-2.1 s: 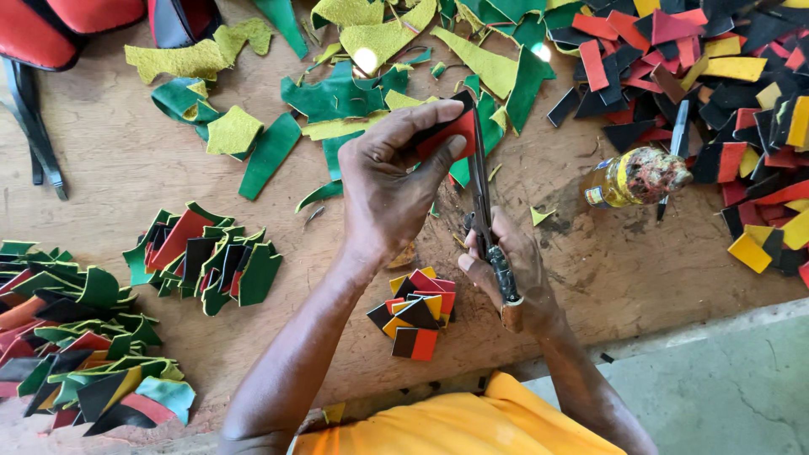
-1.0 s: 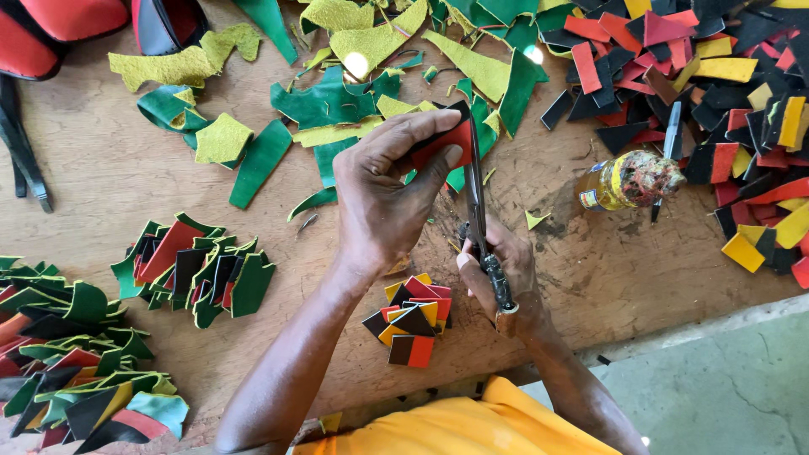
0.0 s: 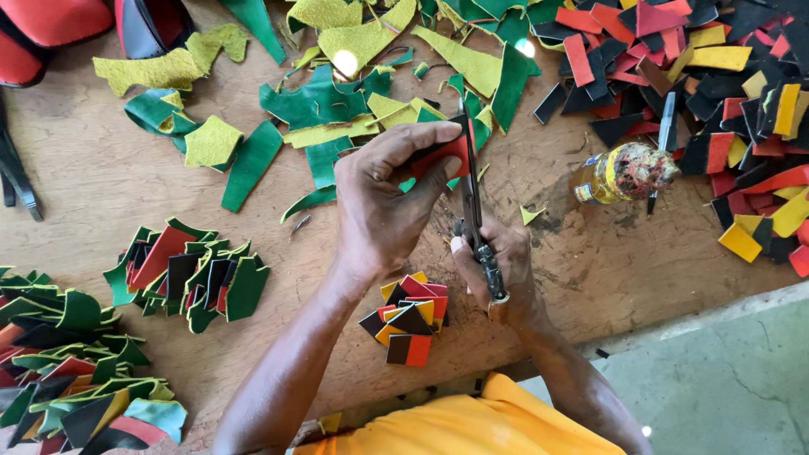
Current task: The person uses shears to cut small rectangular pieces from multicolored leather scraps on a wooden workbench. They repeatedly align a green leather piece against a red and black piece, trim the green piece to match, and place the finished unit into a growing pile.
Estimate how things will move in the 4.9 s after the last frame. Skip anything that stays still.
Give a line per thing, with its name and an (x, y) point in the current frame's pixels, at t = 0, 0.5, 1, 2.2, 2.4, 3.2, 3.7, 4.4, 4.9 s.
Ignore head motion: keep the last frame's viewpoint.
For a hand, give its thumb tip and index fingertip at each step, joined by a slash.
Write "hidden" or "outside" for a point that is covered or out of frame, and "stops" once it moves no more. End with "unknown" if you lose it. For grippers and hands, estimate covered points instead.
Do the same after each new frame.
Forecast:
black-handled shears: (477, 225) (487, 197) (499, 198) stops
red and black leather piece: (445, 152) (351, 195) (353, 197) (370, 191) (371, 193) (365, 198) (367, 199) (362, 202) (361, 205)
brown rectangular template: hidden (373, 233) (373, 233) (380, 210) (380, 209) (373, 196) (375, 199) (365, 205) (361, 206)
left hand: (454, 163)/(454, 127) (366, 202)/(346, 171) (368, 214)/(329, 175) (352, 204)/(351, 182) (355, 206)/(355, 185) (365, 208)/(362, 185) (368, 206)/(360, 186) (363, 206)/(360, 186) (361, 209)/(357, 191)
right hand: (454, 240)/(464, 247) (478, 238)/(506, 210) (393, 203)/(405, 167) (386, 188)/(401, 160) (389, 181)/(399, 159) (382, 209)/(387, 165) (378, 204)/(388, 167) (376, 206)/(387, 173) (378, 192)/(383, 170)

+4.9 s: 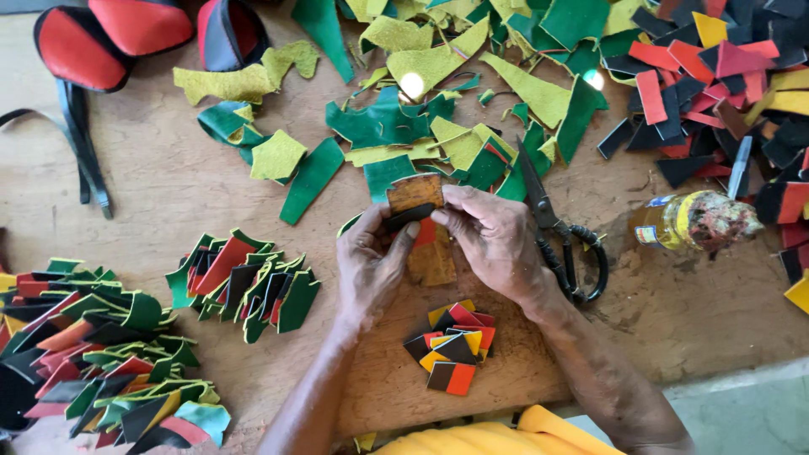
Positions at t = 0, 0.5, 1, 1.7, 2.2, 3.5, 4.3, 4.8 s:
red and black leather piece: (417, 224) (346, 215) (295, 200) (345, 214) (375, 230) (352, 212) (349, 214) (381, 245)
brown rectangular template: (422, 227) (350, 218) (295, 195) (352, 213) (387, 229) (364, 215) (361, 217) (399, 247)
notched green leather scrap: hidden hidden hidden hidden hidden (475, 166) (478, 168) (478, 215)
left hand: (415, 227)/(412, 209) (341, 215)/(332, 202) (287, 207)/(282, 196) (345, 212)/(337, 198) (376, 229)/(366, 210) (357, 210)/(346, 184) (353, 209)/(347, 191) (384, 251)/(394, 224)
right hand: (438, 213)/(445, 192) (427, 248)/(429, 175) (409, 184)/(423, 144) (423, 175)/(410, 143) (405, 150)/(406, 121) (491, 156)/(488, 141) (489, 149)/(481, 127) (473, 210)/(462, 188)

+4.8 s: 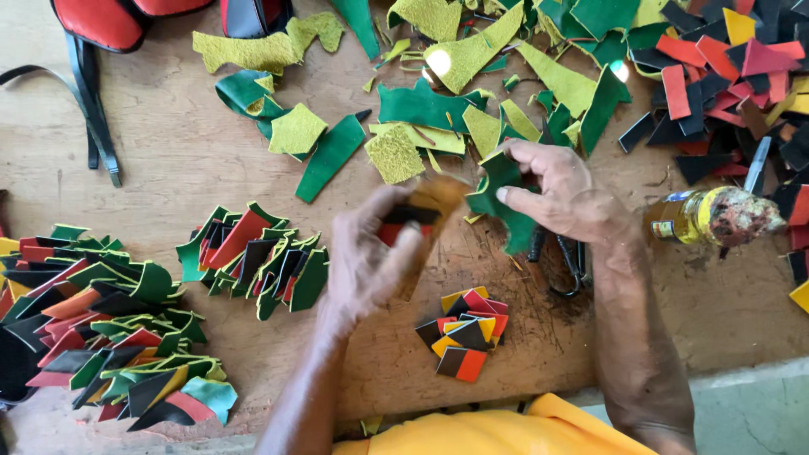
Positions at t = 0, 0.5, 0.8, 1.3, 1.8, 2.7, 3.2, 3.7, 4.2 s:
red and black leather piece: (407, 224) (411, 216) (411, 212) (411, 214) (413, 217) (390, 194) (390, 192) (386, 196) (390, 199)
brown rectangular template: (423, 227) (424, 201) (423, 204) (423, 208) (426, 217) (401, 195) stops
notched green leather scrap: (502, 200) (463, 148) (443, 179) stops
tapered T-shaped green leather scrap: hidden (523, 185) (523, 185) (523, 185) (523, 185) (531, 169) (534, 161) (466, 166) (467, 187)
yellow suede strip: hidden hidden hidden hidden (521, 172) (495, 189) (488, 234) stops
long pointed green leather scrap: (602, 107) (602, 107) (602, 107) (610, 96) (576, 103) (554, 94) stops
left hand: (410, 230)/(420, 204) (419, 213)/(410, 187) (419, 210)/(411, 183) (417, 209)/(408, 183) (421, 213)/(415, 188) (396, 192)/(385, 168) (396, 190)/(387, 170) stops
right hand: (497, 194)/(487, 171) (502, 168)/(502, 126) (508, 185)/(503, 148) (567, 156)/(605, 115) (511, 198)/(524, 180) (514, 187)/(520, 185) (502, 161)/(514, 130) (490, 175)/(478, 152) (471, 191)/(487, 136)

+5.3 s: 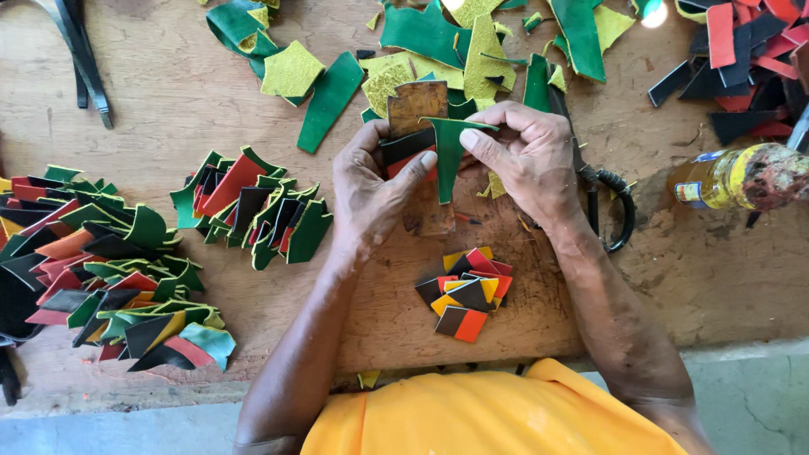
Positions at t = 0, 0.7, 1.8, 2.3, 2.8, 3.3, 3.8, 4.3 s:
red and black leather piece: (410, 153) (403, 152) (397, 154) (420, 163) (425, 161) (428, 162) (423, 166) (421, 167)
brown rectangular template: (423, 158) (417, 144) (410, 146) (430, 156) (428, 158) (430, 162) stops
right hand: (468, 137)/(466, 127) (512, 103)/(471, 100) (502, 116)/(462, 111) (464, 146)/(469, 119) (471, 147)/(472, 124) (473, 149)/(470, 128) (465, 154)/(465, 134) (461, 155)/(463, 133)

